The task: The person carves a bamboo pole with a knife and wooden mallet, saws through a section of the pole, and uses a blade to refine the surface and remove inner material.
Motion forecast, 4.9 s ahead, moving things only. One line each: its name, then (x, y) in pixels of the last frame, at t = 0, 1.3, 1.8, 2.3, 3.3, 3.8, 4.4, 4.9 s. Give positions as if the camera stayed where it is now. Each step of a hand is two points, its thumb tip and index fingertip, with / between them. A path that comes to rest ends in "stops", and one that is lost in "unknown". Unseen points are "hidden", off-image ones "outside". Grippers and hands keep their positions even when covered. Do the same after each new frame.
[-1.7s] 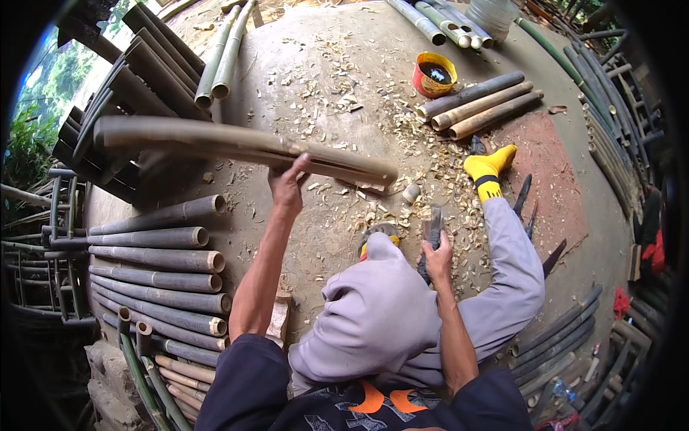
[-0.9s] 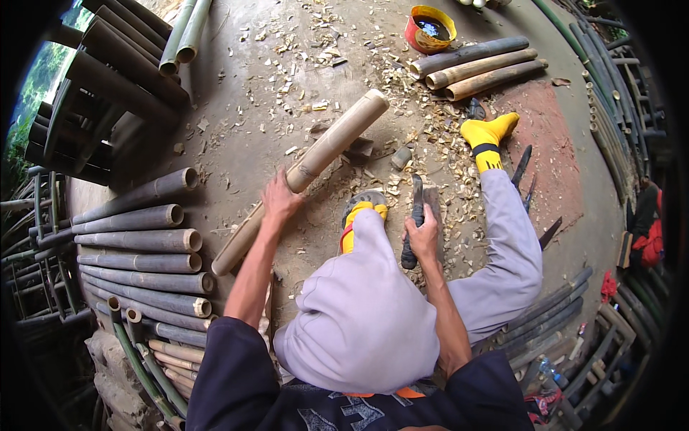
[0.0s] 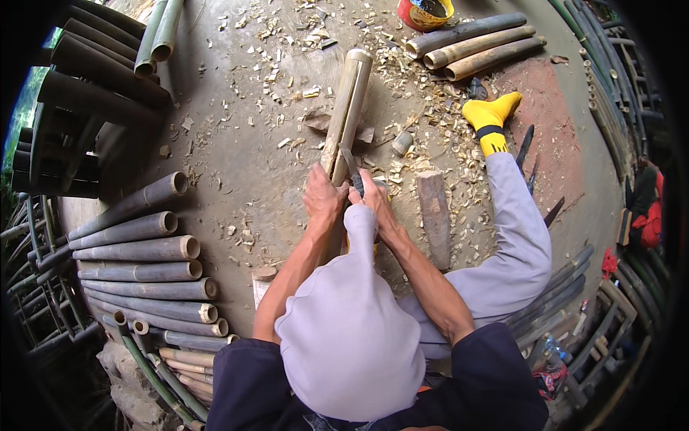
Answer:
slotted bamboo pole: (338, 151) (342, 127) (344, 120) (347, 120) (340, 120) (343, 119) (338, 121) (347, 122)
short black-handled knife: (354, 175) (348, 175) (354, 142) (362, 131) (402, 93) (530, 115) (521, 131) (521, 131)
left hand: (344, 186)/(320, 169) (336, 182)/(315, 170) (338, 185)/(319, 168) (347, 190)/(320, 169) (337, 189)/(310, 168) (333, 189)/(305, 168) (328, 189)/(300, 169) (341, 184)/(316, 170)
right hand: (353, 189)/(356, 170) (342, 169)/(345, 165) (350, 136)/(354, 131) (355, 121)/(360, 116) (392, 91)/(396, 93) (521, 116)/(531, 113) (489, 101)/(490, 88) (405, 149)/(408, 142)

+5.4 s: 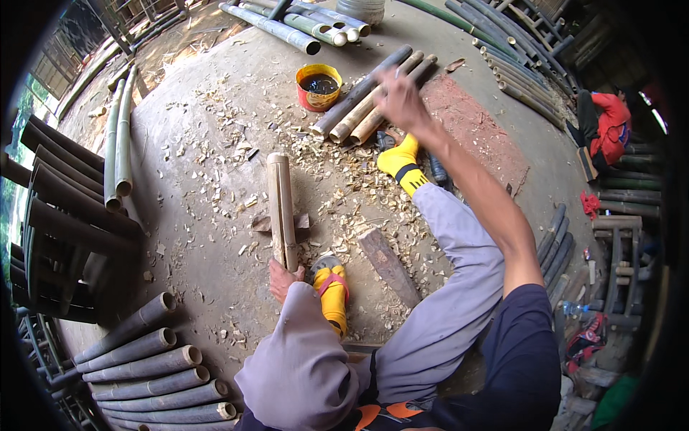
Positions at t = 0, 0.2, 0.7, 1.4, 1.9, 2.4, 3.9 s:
slotted bamboo pole: (282, 218) (286, 216) (274, 204) (280, 230) stops
long knife with metal collar: (449, 171) (449, 171) (449, 171) (454, 187) (475, 210) (504, 194) (251, 282)
left hand: (300, 269)/(275, 262) (300, 270)/(276, 263) (284, 260)/(262, 249) (330, 247)/(313, 212) (332, 231)/(328, 235) (220, 102)/(192, 80) (271, 304)/(262, 302)
right hand: (377, 89)/(377, 76) (438, 170)/(438, 162) (462, 259)/(469, 247) (441, 214)/(449, 214) (463, 254)/(469, 250) (487, 230)/(498, 221) (430, 286)/(440, 267)

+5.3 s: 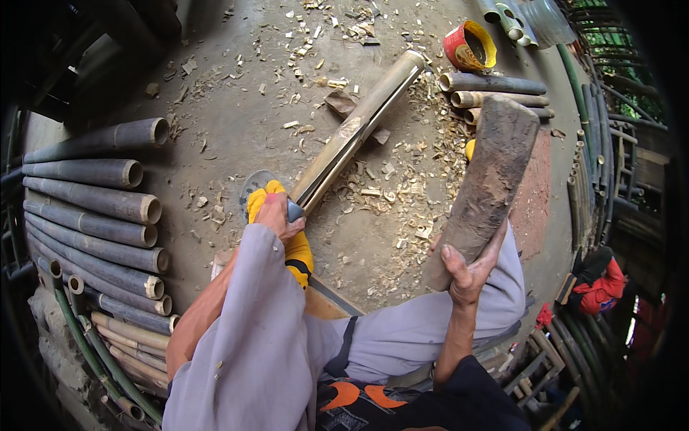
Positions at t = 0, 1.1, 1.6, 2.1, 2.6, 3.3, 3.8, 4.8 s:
wooden mallet: (487, 189) (443, 201) (441, 203) (439, 204) (439, 205) (370, 136) (362, 129) (359, 135)
left hand: (302, 222)/(285, 206) (304, 213)/(288, 199) (309, 206)/(293, 195) (307, 208)/(290, 195) (304, 210)/(289, 197) (299, 216)/(284, 200) stops
right hand: (448, 248)/(496, 201) (415, 253)/(465, 208) unknown

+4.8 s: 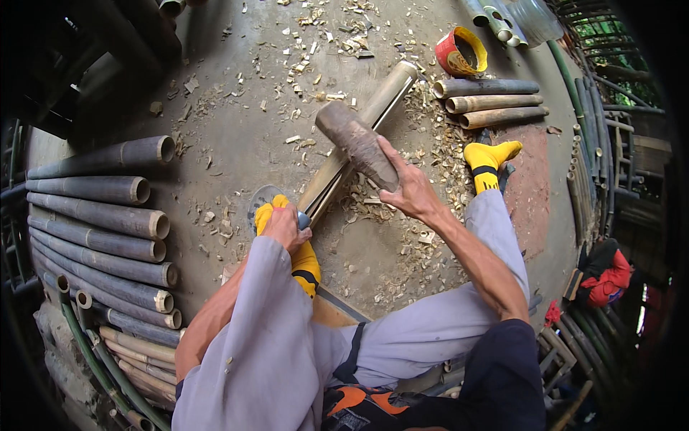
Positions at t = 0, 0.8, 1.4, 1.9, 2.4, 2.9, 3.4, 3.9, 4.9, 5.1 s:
long knife with metal collar: (315, 203) (304, 197) (334, 187) (332, 191) (329, 193) (325, 192) (321, 194) (317, 200) (380, 210) (445, 212)
wooden mallet: (358, 148) (398, 205) (398, 204) (400, 204) (403, 195) (408, 151) (420, 137) (361, 148) (381, 227) (381, 227)
left hand: (307, 232)/(291, 219) (303, 216)/(289, 191) (319, 230)/(302, 215) (318, 233)/(300, 217) (317, 236)/(298, 218) (312, 236)/(297, 222) (307, 233)/(292, 222) (308, 236)/(296, 226) (375, 260)/(368, 217) (392, 278)/(397, 217)
right hand: (383, 190)/(382, 137) (391, 244)/(422, 208) (392, 242)/(422, 207) (393, 244)/(422, 207) (395, 234)/(431, 199) (390, 196)/(439, 155) (381, 178)/(446, 148) (366, 200)/(390, 150) (354, 294)/(359, 236) (403, 278)/(413, 245)

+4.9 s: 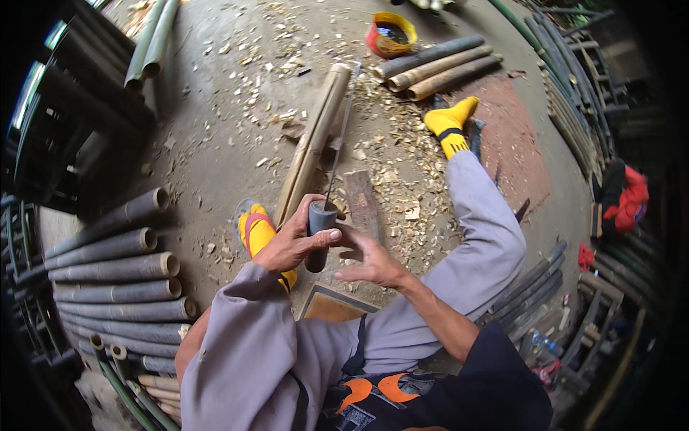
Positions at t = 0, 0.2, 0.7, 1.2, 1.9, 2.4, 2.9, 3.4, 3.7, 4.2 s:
slotted bamboo pole: (310, 145) (310, 145) (310, 145) (310, 145) (300, 155) (225, 148) (276, 50) (373, 39) (377, 17) (402, 14)
long knife with metal collar: (328, 189) (394, 172) (529, 182) (502, 173) stops
black-handled chisel: hidden (512, 189) (512, 189) (499, 187) (535, 207) (581, 244) (400, 260) (443, 211) (433, 203) (432, 191)
left hand: (339, 234)/(329, 202) (366, 249)/(360, 195) (232, 225)/(223, 218) (228, 275)/(219, 266) (235, 279)/(227, 257) (129, 251)/(97, 224) unknown
right hand: (337, 275)/(331, 222) (375, 245)/(379, 214) (504, 206)/(517, 203) (480, 198)/(485, 204) (528, 207)/(525, 206) (555, 241)/(559, 238) (388, 284)/(398, 268) (426, 243)/(432, 220) (412, 238)/(426, 214) (421, 215)/(420, 194)

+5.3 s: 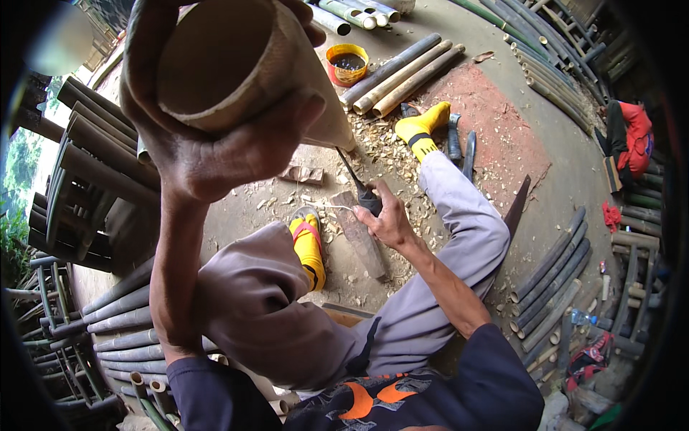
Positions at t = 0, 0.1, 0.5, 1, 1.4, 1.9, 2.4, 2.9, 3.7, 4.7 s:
slotted bamboo pole: (269, 75) (274, 75) (272, 83) (256, 67) (239, 69) (264, 69) (296, 72) (273, 70) (253, 112) (200, 84)
black-handled chisel: (360, 185) (354, 186) (371, 204) (379, 196) (377, 190) (354, 180) (360, 175) (362, 178) (496, 138) (492, 182)
left hand: (327, 111)/outside (323, 105)/outside (253, 90)/outside (308, 82)/outside (290, 71)/outside (242, 75)/outside (268, 55)/outside (272, 120)/outside (88, 104)/(91, 67) unknown
right hand: (361, 208)/(366, 196) (354, 205)/(360, 187) (372, 232)/(380, 215) (378, 223)/(382, 212) (376, 215)/(378, 204) (355, 197)/(359, 187) (357, 191)/(365, 189) (362, 189)/(371, 192) (493, 151)/(499, 153) (374, 168)/(389, 156)

